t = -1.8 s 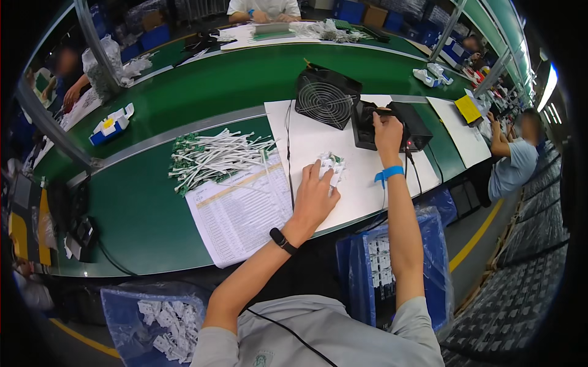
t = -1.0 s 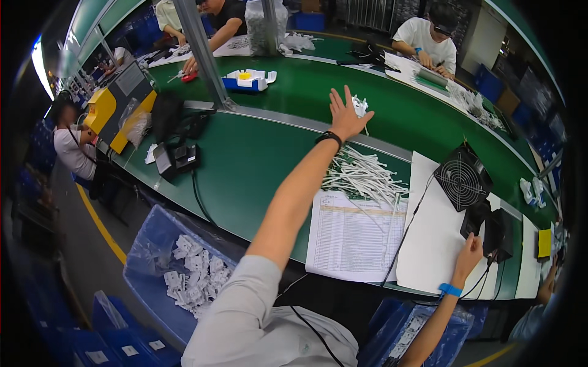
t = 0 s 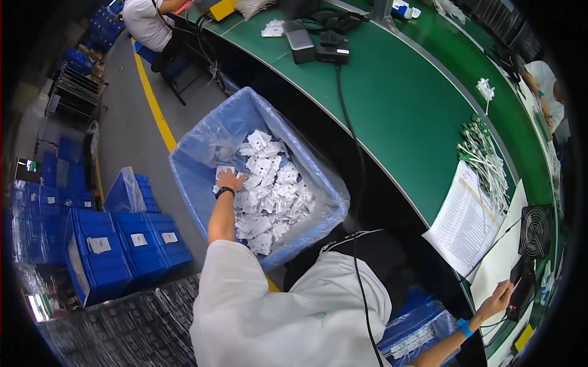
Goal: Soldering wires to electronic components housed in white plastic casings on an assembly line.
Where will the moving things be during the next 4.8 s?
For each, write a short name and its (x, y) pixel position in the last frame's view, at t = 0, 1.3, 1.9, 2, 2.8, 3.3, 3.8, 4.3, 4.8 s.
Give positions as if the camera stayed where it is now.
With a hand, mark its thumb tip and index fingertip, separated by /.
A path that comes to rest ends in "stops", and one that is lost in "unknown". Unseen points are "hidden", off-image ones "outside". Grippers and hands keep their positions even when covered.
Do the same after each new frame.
left hand: (246, 176)/(228, 169) (247, 173)/(240, 177) (241, 184)/(228, 187) (241, 187)/(231, 190) (269, 207)/(255, 194) (266, 213)/(255, 202) (261, 217)/(252, 203) (253, 216)/(250, 206) (245, 199)/(250, 199)
right hand: (507, 282)/(500, 285) (470, 287)/(459, 294) (461, 283)/(450, 291) (460, 282)/(449, 289) (465, 287)/(452, 296) (461, 281)/(449, 290) stops

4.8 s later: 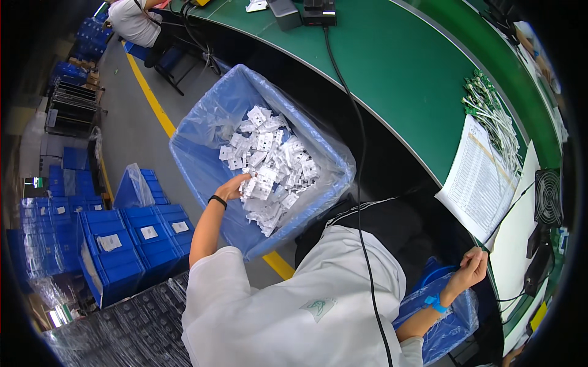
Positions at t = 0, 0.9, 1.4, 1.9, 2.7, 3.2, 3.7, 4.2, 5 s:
bunch of white plastic casings: (260, 183) (396, 21) (406, 22) stops
left hand: (251, 176)/(257, 176) (395, 9)/outside (412, 35)/outside (247, 111)/(240, 114) (281, 158)/(271, 163) (274, 170)/(261, 174) (275, 161)/(262, 162) (275, 167)/(274, 175) (285, 160)/(274, 160)
right hand: (481, 250)/(468, 259) (464, 250)/(453, 258) (463, 254)/(453, 261) (469, 248)/(456, 258) (458, 235)/(447, 246) (461, 240)/(450, 250) (456, 238)/(446, 248) (452, 229)/(443, 240) (456, 230)/(447, 240)

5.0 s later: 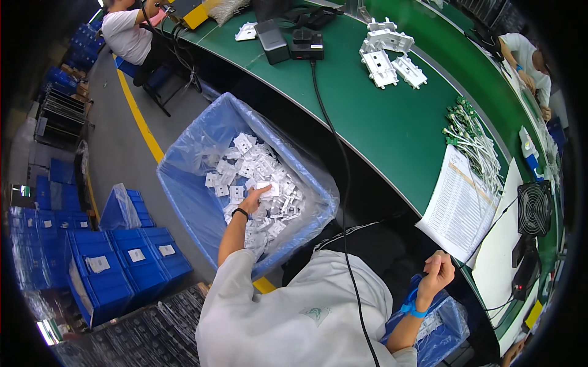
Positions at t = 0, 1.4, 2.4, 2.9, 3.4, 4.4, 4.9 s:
bunch of white plastic casings: (266, 193) (273, 187) (265, 181) (233, 173) (358, 83) (380, 80) (380, 80)
left hand: (268, 188)/(257, 187) (279, 183)/(256, 186) (275, 183)/(254, 177) (228, 171)/(224, 167) (370, 89)/(355, 54) (304, 61)/(290, 46) (262, 184)/(250, 185)
right hand: (437, 253)/(429, 262) (436, 255)/(427, 264) (446, 269)/(435, 278) (439, 266)/(430, 274) (440, 270)/(431, 278) (444, 270)/(434, 278) (432, 259)/(424, 270)

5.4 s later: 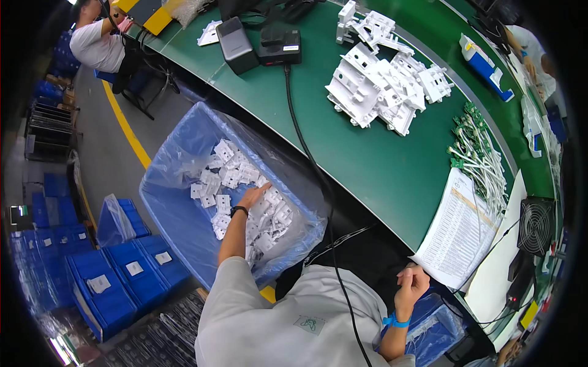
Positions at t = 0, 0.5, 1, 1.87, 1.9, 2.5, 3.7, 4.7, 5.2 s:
bunch of white plastic casings: hidden (272, 207) (270, 208) (270, 207) (268, 205) (272, 203) (269, 210) (253, 214) (205, 208)
left hand: (266, 185)/(258, 189) (277, 192)/(266, 192) (272, 193)/(270, 190) (261, 212)/(264, 204) (260, 210)/(262, 205) (271, 191)/(277, 197) (272, 206)/(273, 194) (255, 205)/(261, 206) (173, 213)/(185, 202)
right hand: (408, 266)/(401, 276) (406, 265)/(400, 275) (413, 270)/(404, 279) (418, 279)/(409, 288) (418, 280)/(409, 288) (419, 284)/(411, 291) (405, 283)/(397, 290) (404, 277)/(398, 285) (395, 274)/(390, 282)

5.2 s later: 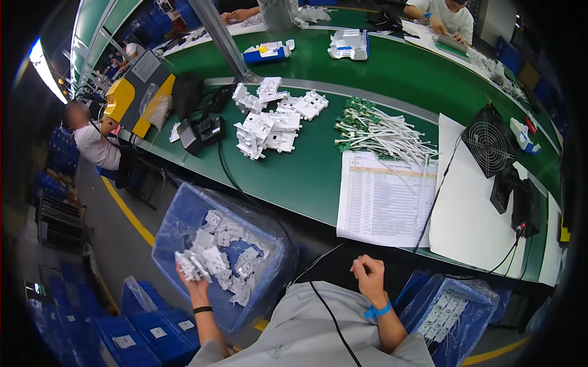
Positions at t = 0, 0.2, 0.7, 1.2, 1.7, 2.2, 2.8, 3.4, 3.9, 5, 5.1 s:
bunch of white plastic casings: (202, 260) (181, 241) (233, 97) (294, 105) (281, 109) stops
left hand: (175, 262)/(184, 253) (156, 251)/(162, 240) (189, 94)/(210, 78) (307, 107)/(292, 86) (300, 91)/(280, 70) (193, 211)/(185, 206) (293, 238)/(263, 229) (294, 237)/(265, 229) (294, 238)/(266, 228) (288, 236)/(263, 228) (283, 237)/(260, 230)
right hand: (353, 261)/(354, 270) (350, 262)/(351, 271) (332, 261)/(334, 267) (344, 259)/(344, 267) (348, 262)/(349, 269) (357, 258)/(357, 270) (378, 247)/(382, 256) (367, 283)/(371, 283) (348, 285)/(350, 288) (361, 272)/(363, 273) (356, 262)/(359, 261)

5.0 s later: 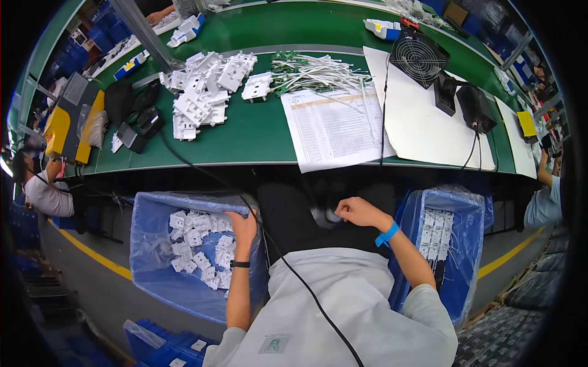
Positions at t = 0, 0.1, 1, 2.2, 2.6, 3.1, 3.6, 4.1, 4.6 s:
blue bin with plastic liner: (198, 253) (196, 251) hidden (190, 244) (188, 247) (188, 251) (199, 249) stops
white plastic casing: hidden hidden hidden hidden (325, 202) (191, 76) (189, 89) stops
left hand: (252, 207)/(225, 210) (248, 211)/(224, 213) (241, 211)/(228, 203) (258, 219)/(239, 211) (262, 209)/(229, 207) (264, 209)/(228, 212) (225, 225)/(219, 230) (223, 217)/(220, 235) (225, 220)/(228, 230)
right hand: (337, 213)/(340, 214) (329, 207)/(331, 206) (288, 159)/(290, 161) (305, 181)/(303, 185) (316, 199)/(324, 207) (184, 45)/(172, 82) (260, 130)/(254, 128) (309, 151)/(308, 152) (304, 142)/(303, 145)

